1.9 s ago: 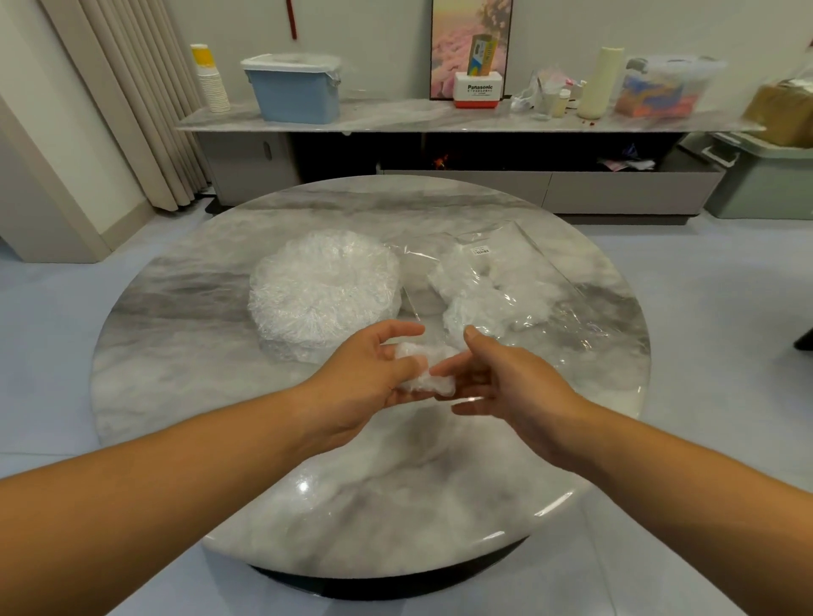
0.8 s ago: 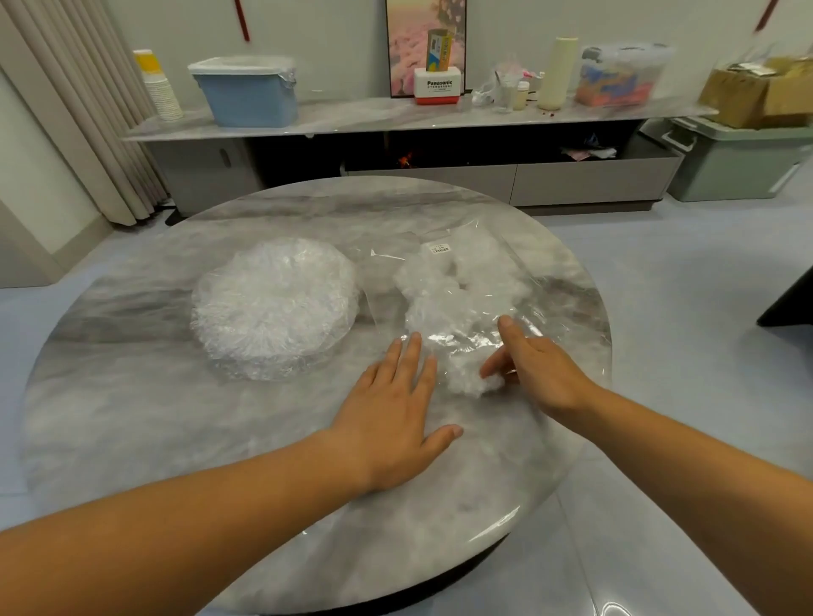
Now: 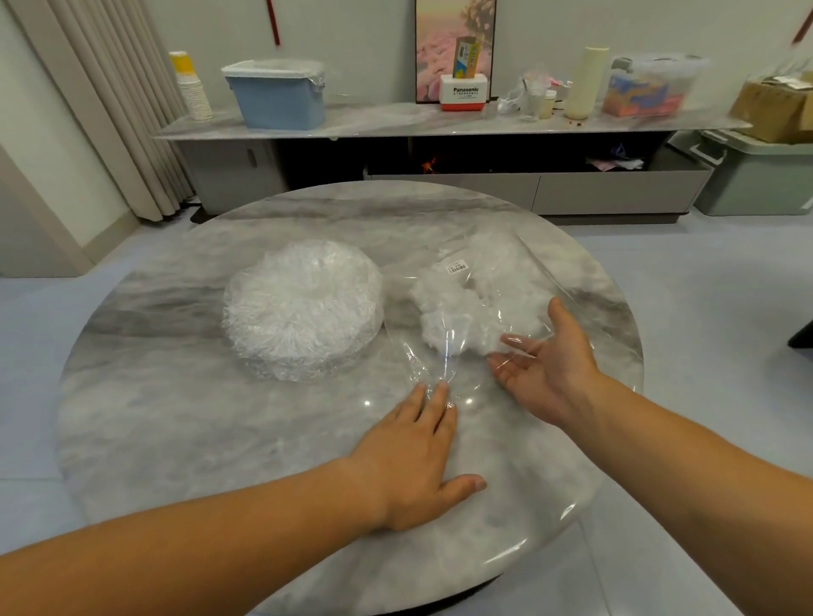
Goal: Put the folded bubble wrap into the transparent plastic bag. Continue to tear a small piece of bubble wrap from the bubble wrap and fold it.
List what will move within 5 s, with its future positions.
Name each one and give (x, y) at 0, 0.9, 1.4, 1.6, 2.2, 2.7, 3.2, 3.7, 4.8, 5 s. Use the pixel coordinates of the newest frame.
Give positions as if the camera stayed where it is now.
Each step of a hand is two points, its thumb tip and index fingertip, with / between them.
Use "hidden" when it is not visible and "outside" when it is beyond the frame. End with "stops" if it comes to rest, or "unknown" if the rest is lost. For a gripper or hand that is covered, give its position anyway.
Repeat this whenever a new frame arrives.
small bubble wrap piece: hidden hidden hidden hidden hidden hidden (282, 396) (306, 426) (308, 427) (312, 423)
left hand: (477, 478)/(455, 397) (471, 475)/(463, 410) (338, 380)/(326, 360) (319, 391)/(308, 364) (321, 408)/(323, 359) (340, 398)/(329, 343) (311, 500)/(329, 455) (286, 528)/(288, 429) (300, 447)/(264, 402) (300, 446)/(268, 399)
right hand: (547, 295)/(496, 336) (538, 322)/(523, 358) (413, 352)/(422, 383) (364, 375)/(371, 394) (355, 397)/(362, 408) (365, 402)/(371, 407) (342, 482)/(338, 450) (351, 486)/(342, 487) (317, 380)/(317, 391) (314, 365)/(330, 361)

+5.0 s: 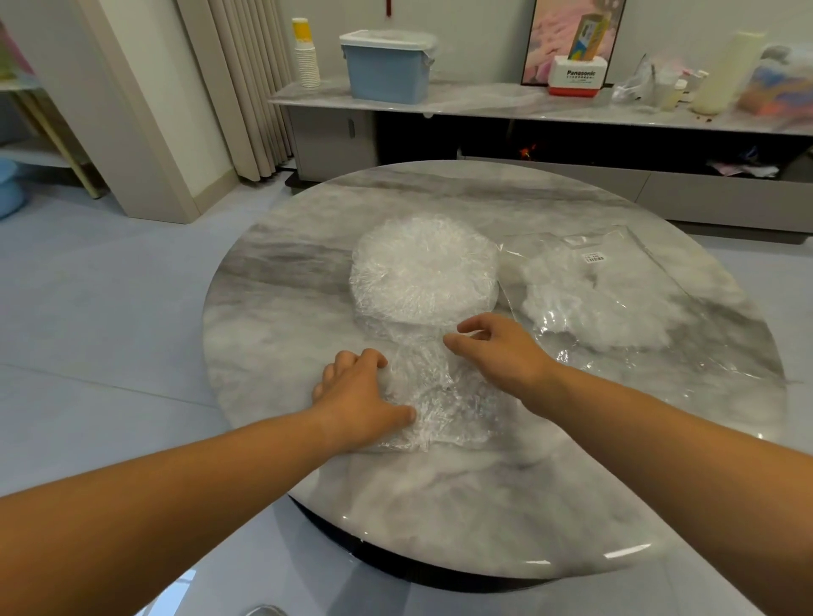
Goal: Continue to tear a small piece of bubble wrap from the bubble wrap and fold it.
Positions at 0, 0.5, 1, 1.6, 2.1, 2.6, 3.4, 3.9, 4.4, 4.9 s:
small bubble wrap piece: (432, 387) (421, 420) (426, 426) (416, 426) (425, 420) (459, 421) (462, 423) (456, 391) (484, 411) (484, 420)
left hand: (418, 407)/(387, 358) (414, 415)/(394, 363) (429, 404)/(413, 402) (412, 408)/(385, 404) (400, 397)/(382, 397) (430, 394)/(434, 396) (455, 412)/(438, 388) (465, 393)/(453, 379) (483, 422)/(500, 391) (474, 417)/(496, 407)
right hand: (444, 333)/(454, 332) (443, 424)/(435, 421) (444, 486)/(425, 447) (451, 489)/(429, 446) (424, 487)/(413, 451) (442, 496)/(431, 464) (471, 506)/(457, 470) (504, 420)/(485, 404) (537, 341)/(502, 370) (529, 372)/(496, 385)

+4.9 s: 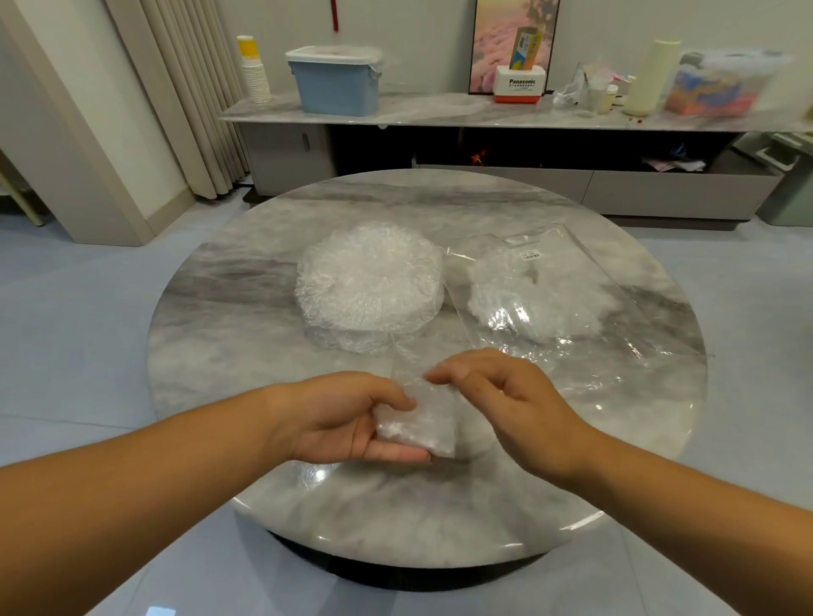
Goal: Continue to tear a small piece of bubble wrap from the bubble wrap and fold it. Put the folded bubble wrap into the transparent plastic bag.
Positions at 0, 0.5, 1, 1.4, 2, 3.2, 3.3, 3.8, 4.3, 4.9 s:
small bubble wrap piece: (419, 417) (410, 415) (463, 371) (560, 332) (575, 396) (516, 334) (527, 338) stops
left hand: (413, 415)/(437, 404) (411, 409)/(429, 397) (476, 375)/(468, 331) (538, 387)/(530, 387) (556, 432)/(536, 353) (527, 459)/(524, 388) (526, 461)/(525, 393) (472, 389)/(460, 348) (402, 347)/(391, 310) (415, 342)/(396, 308)
right hand: (452, 367)/(428, 382) (437, 428)/(415, 384) (518, 319)/(483, 367) (613, 289)/(573, 328) (626, 321)/(587, 385) (600, 301)/(542, 336) (605, 305)/(557, 340) (565, 321)/(566, 353) (438, 346)/(432, 360) (458, 359)/(451, 372)

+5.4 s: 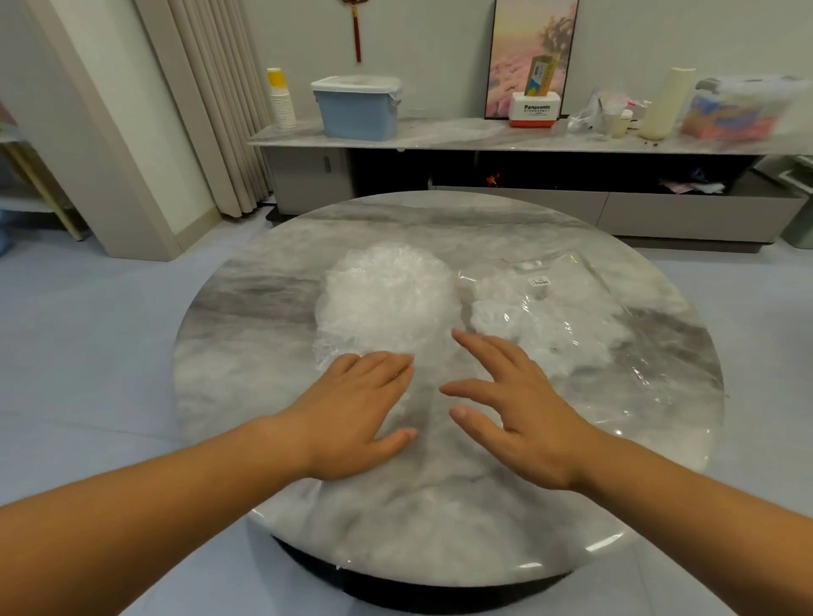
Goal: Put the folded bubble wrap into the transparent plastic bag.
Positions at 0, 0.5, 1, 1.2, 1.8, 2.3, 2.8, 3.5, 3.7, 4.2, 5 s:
small bubble wrap piece: (368, 356) (371, 421) (382, 434) (383, 433) (391, 429) (397, 432) (364, 438) (372, 449) (365, 437) (365, 434) (423, 438)
left hand: (419, 425)/(419, 358) (380, 517)/(400, 450) (364, 439)/(348, 434) (367, 440)/(345, 442) (367, 436)/(333, 370) (372, 434)/(339, 362) (357, 471)/(343, 369) (348, 441)/(317, 444) (353, 432)/(339, 435) (373, 428)/(361, 426) (383, 442)/(397, 433)
right hand: (456, 409)/(435, 392) (431, 497)/(415, 482) (410, 451)/(414, 467) (411, 457)/(411, 463) (395, 363)/(395, 398) (395, 344)/(376, 395) (378, 461)/(402, 486) (397, 510)/(413, 500) (377, 483)/(385, 469) (367, 499)/(371, 480) (405, 509)/(404, 486)

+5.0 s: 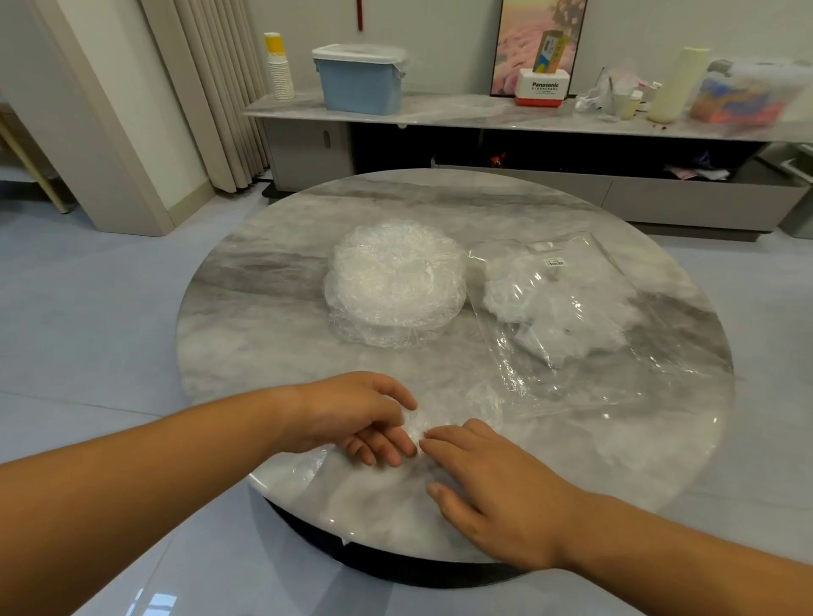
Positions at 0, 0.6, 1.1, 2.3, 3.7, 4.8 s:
small bubble wrap piece: (442, 417) (442, 412) (451, 373) (472, 383) (589, 390) (530, 349)
left hand: (402, 420)/(414, 412) (442, 420)/(419, 411) (453, 382)/(465, 362) (473, 380)/(472, 363) (578, 449)/(553, 362) (564, 479)/(546, 389)
right hand: (427, 486)/(422, 464) (451, 504)/(432, 454) (500, 344)/(469, 362) (520, 344)/(501, 364) (639, 328)/(592, 389) (602, 305)/(534, 349)

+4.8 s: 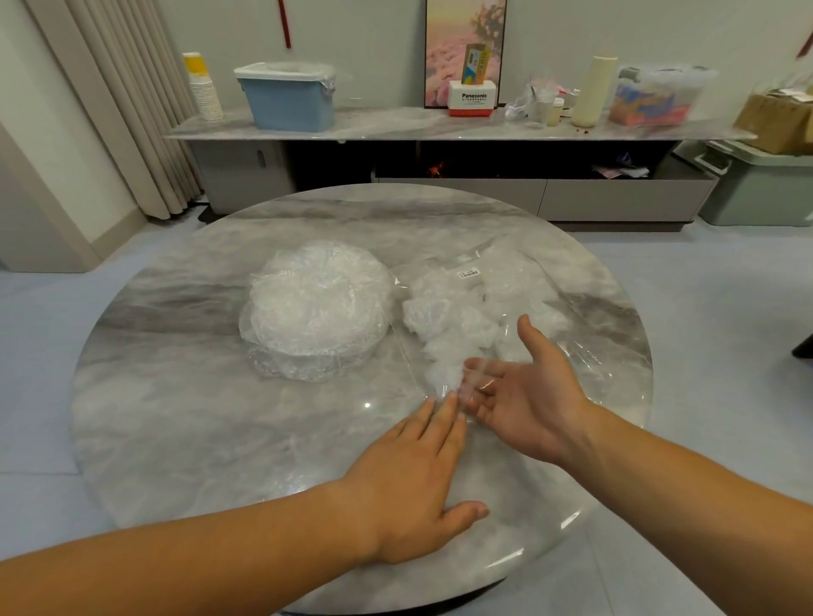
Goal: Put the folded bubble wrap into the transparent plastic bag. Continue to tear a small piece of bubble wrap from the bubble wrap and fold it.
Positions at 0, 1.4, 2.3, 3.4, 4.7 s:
small bubble wrap piece: (448, 368) (483, 364) hidden hidden hidden
left hand: (485, 503)/(468, 408) (463, 512)/(468, 430) (353, 366)/(340, 337) (329, 406)/(330, 366) (262, 526)/(289, 463)
right hand: (513, 317)/(457, 367) (541, 340)/(518, 376) (387, 391)/(387, 379) (385, 413)/(384, 397) (330, 514)/(327, 466)

